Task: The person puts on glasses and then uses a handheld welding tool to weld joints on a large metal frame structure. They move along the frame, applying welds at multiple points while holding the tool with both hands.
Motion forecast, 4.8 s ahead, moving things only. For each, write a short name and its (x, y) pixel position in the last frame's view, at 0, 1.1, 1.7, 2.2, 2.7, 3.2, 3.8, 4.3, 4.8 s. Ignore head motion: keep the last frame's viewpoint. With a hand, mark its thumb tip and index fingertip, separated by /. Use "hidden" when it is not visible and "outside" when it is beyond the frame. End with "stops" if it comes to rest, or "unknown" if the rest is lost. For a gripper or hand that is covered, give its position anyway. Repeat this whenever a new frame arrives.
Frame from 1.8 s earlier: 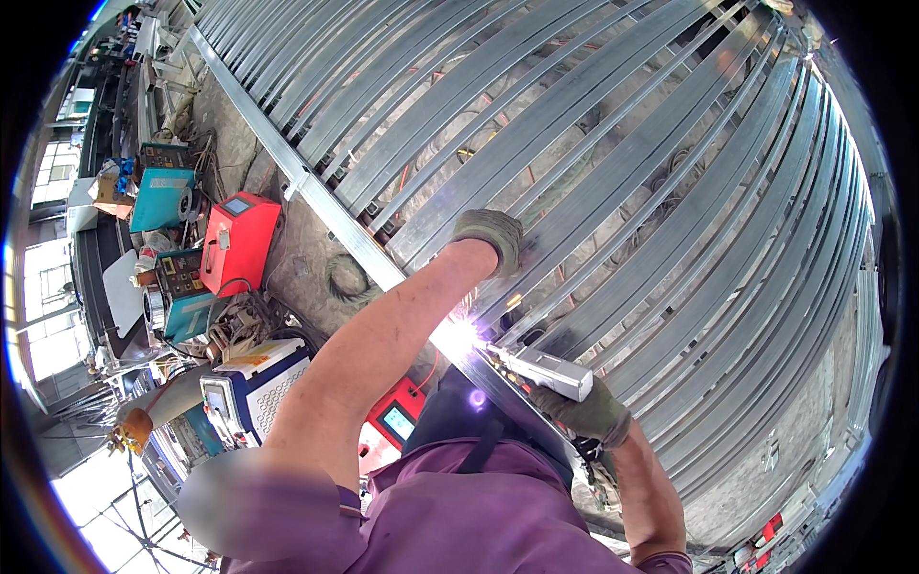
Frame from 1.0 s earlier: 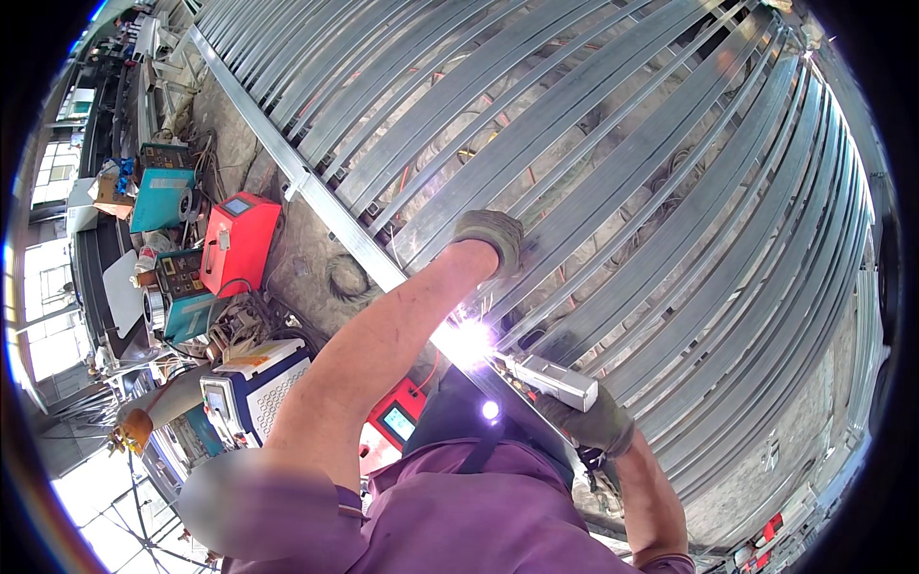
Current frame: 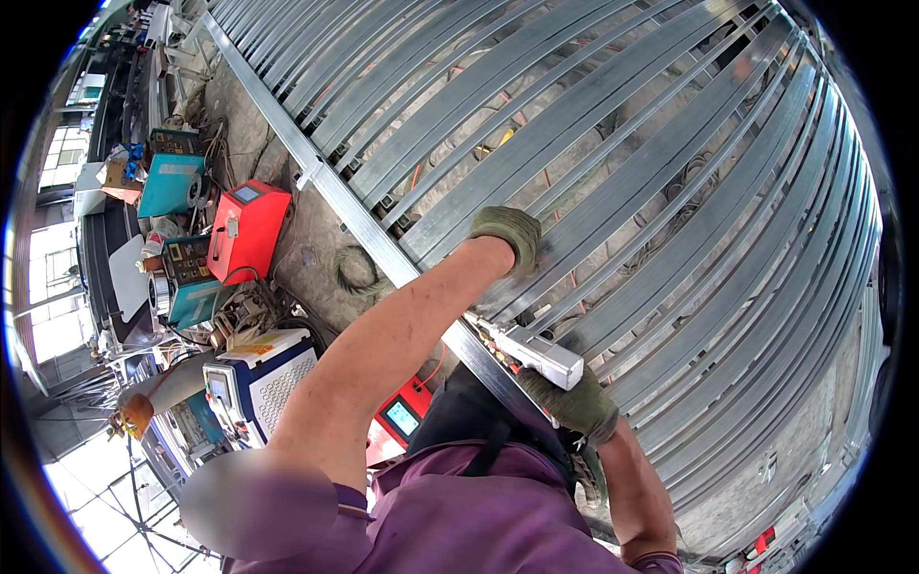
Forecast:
silver handheld welding gun: (536, 354) (533, 356) (536, 358) (540, 360) (543, 362) (545, 366) (549, 370) stops
right hand: (520, 383)/(523, 360) (518, 385)/(521, 363) (522, 388)/(523, 364) (527, 387)/(526, 364) (527, 392)/(527, 367) (532, 394)/(534, 369) (536, 396)/(537, 372) (538, 400)/(541, 377) (540, 403)/(543, 377)

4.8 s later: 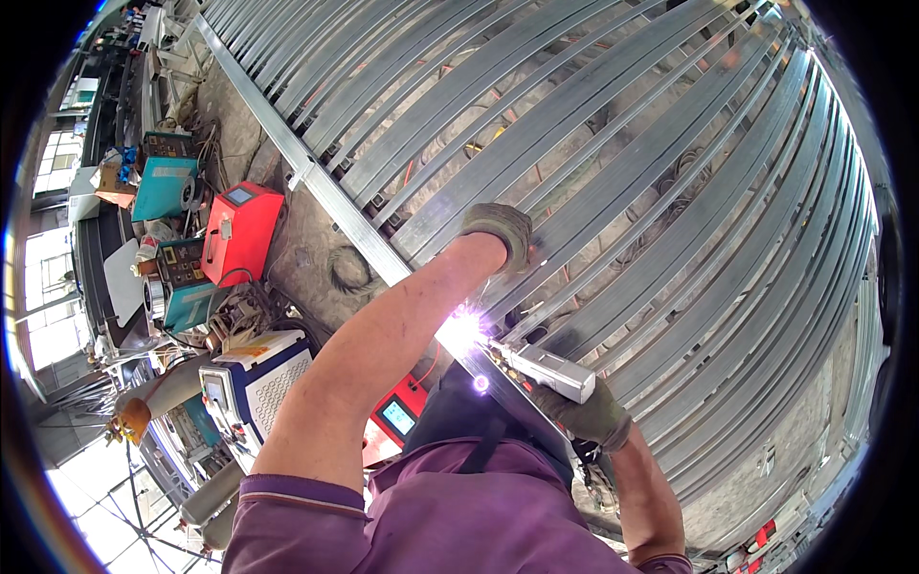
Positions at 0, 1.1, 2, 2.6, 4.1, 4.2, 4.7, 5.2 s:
silver handheld welding gun: (549, 370) (554, 377) (565, 390) (542, 354) (533, 353) (533, 353) (535, 356) (539, 360)
right hand: (534, 399)/(537, 373) (539, 408)/(541, 382) (546, 421)/(551, 395) (526, 385)/(528, 360) (517, 381)/(520, 357) (517, 381)/(519, 358) (521, 385)/(523, 361) (522, 388)/(524, 363)

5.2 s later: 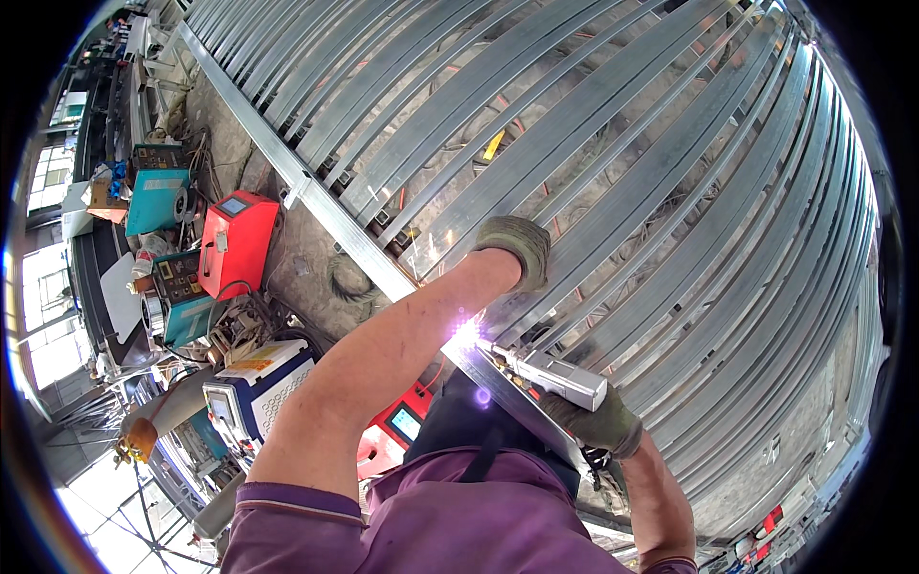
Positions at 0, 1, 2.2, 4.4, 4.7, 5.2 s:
silver handheld welding gun: (559, 379) (564, 383) (565, 398) (548, 380) stops
right hand: (543, 409)/(544, 382) (548, 412)/(548, 386) (550, 428)/(553, 401) (535, 408)/(534, 384) stops

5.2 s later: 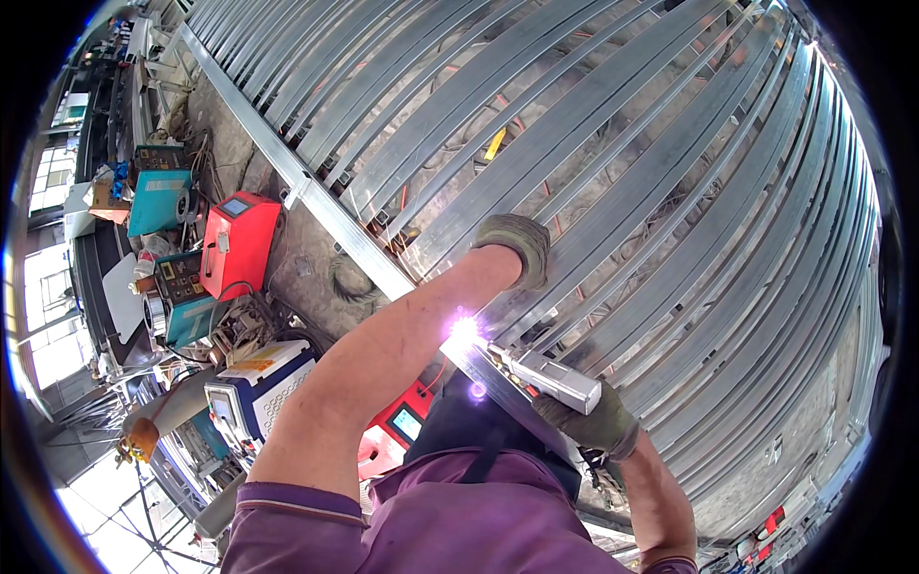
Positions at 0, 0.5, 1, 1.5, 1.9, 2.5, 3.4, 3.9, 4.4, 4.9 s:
silver handheld welding gun: (553, 380) (556, 382) (559, 385) (561, 393) (559, 389) (560, 391) (577, 398) (566, 391) (538, 351) (530, 353)
right hand: (541, 408)/(536, 382) (552, 402)/(540, 380) (546, 416)/(546, 389) (546, 422)/(549, 397) (547, 418)/(548, 394) (546, 420)/(548, 397) (565, 429)/(569, 406) (552, 425)/(554, 401) (524, 381)/(525, 357) (517, 384)/(518, 361)

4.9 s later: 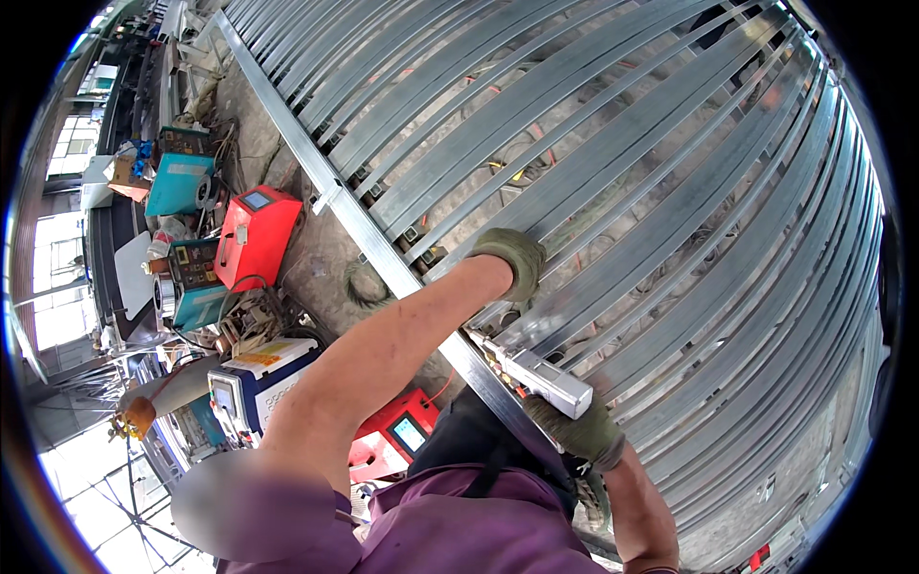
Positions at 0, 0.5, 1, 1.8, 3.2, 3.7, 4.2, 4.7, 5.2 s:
silver handheld welding gun: (543, 380) (543, 375) (545, 376) (546, 376) (573, 398) (559, 401) (556, 389) (544, 389) (565, 371)
left hand: (531, 286)/(516, 271) (531, 284)/(517, 271) (530, 284)/(517, 271) (529, 284)/(517, 270) (528, 252)/(502, 245) (496, 245)/(474, 232) (505, 260)/(482, 241) (514, 255)/(489, 240) (517, 250)/(496, 233)
right hand: (527, 409)/(530, 387) (529, 405)/(530, 380) (529, 404)/(531, 375) (530, 406)/(531, 382) (553, 427)/(557, 404) (542, 433)/(546, 405) (539, 422)/(542, 393) (528, 425)/(529, 396) (558, 401)/(553, 376)

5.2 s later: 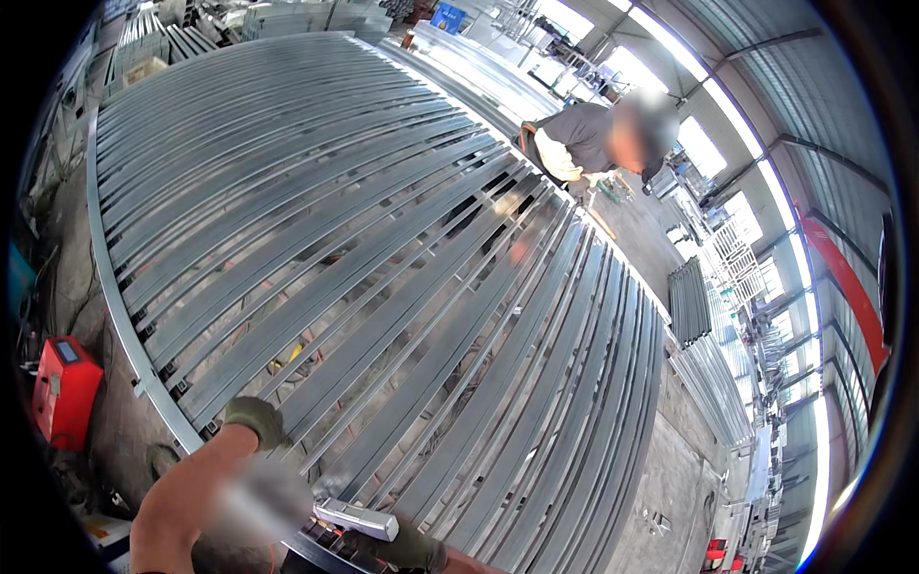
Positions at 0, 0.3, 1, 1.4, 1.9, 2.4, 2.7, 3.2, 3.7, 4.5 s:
silver handheld welding gun: (352, 519) (344, 515) (341, 516) (350, 515) (341, 522) (344, 504) (341, 502) (342, 501) (351, 502) (362, 500)
left hand: (290, 438)/(273, 427) (295, 442)/(261, 430) (304, 434)/(278, 429) (300, 435)/(274, 422) (301, 437)/(273, 422) (299, 436)/(271, 415) (297, 435)/(270, 415) (295, 435)/(269, 413) (299, 424)/(274, 412) (270, 519)/(260, 489)
right hand: (356, 540)/(345, 525) (350, 528)/(341, 515) (342, 516)/(336, 505) (345, 541)/(339, 524) (338, 544)/(328, 527) (331, 487)/(323, 472) (335, 480)/(328, 467) (339, 479)/(330, 469) (355, 509)/(341, 503) (368, 504)/(353, 501)

